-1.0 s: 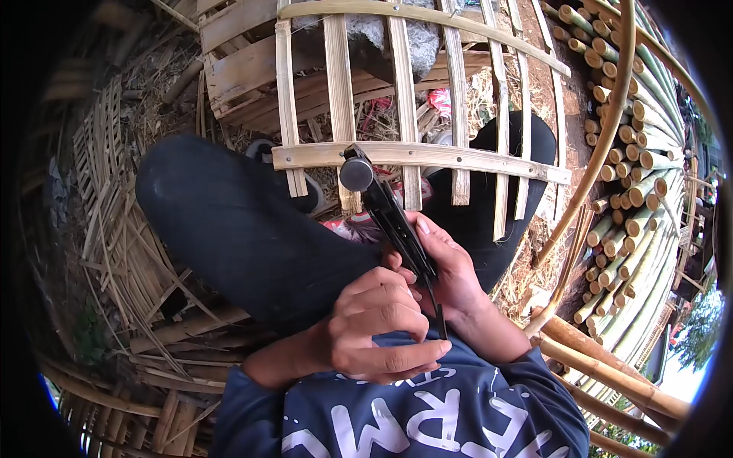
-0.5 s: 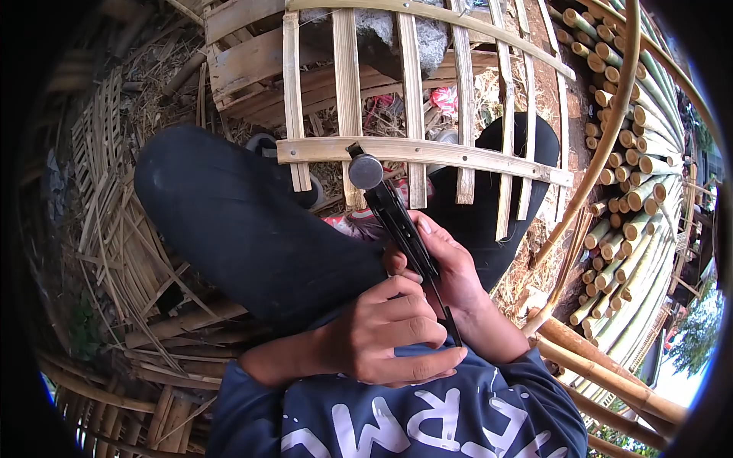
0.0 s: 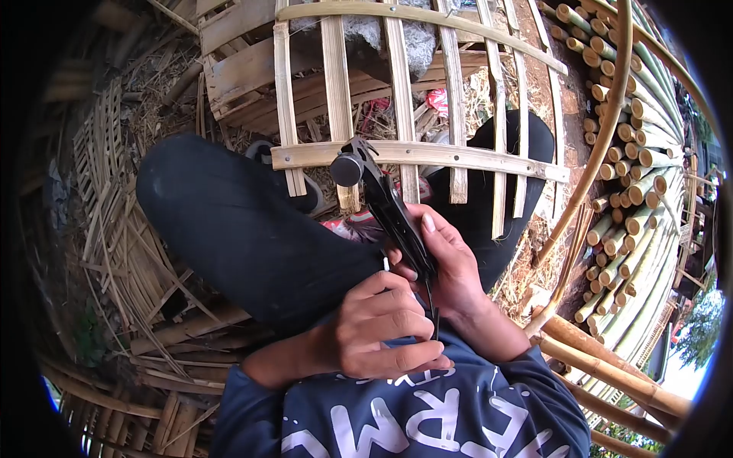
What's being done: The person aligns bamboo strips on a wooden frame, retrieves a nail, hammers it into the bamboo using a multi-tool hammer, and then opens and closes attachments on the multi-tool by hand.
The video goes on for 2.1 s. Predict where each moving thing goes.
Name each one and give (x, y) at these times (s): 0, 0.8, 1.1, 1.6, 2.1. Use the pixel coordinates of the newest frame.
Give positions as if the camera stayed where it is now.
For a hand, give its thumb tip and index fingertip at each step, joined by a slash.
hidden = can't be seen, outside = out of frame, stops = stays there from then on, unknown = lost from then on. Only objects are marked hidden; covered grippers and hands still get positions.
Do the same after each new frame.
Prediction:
black multi-tool hammer: (392, 218) (380, 233) (371, 236) (359, 230) (360, 230)
left hand: (445, 359)/(440, 346) (323, 247)/(369, 176) (295, 236)/(365, 180) (317, 236)/(366, 198) (316, 221)/(362, 204)
right hand: (432, 214)/(398, 207) (398, 269)/(416, 232) (389, 270)/(401, 236) (387, 266)/(381, 240) (385, 266)/(388, 243)

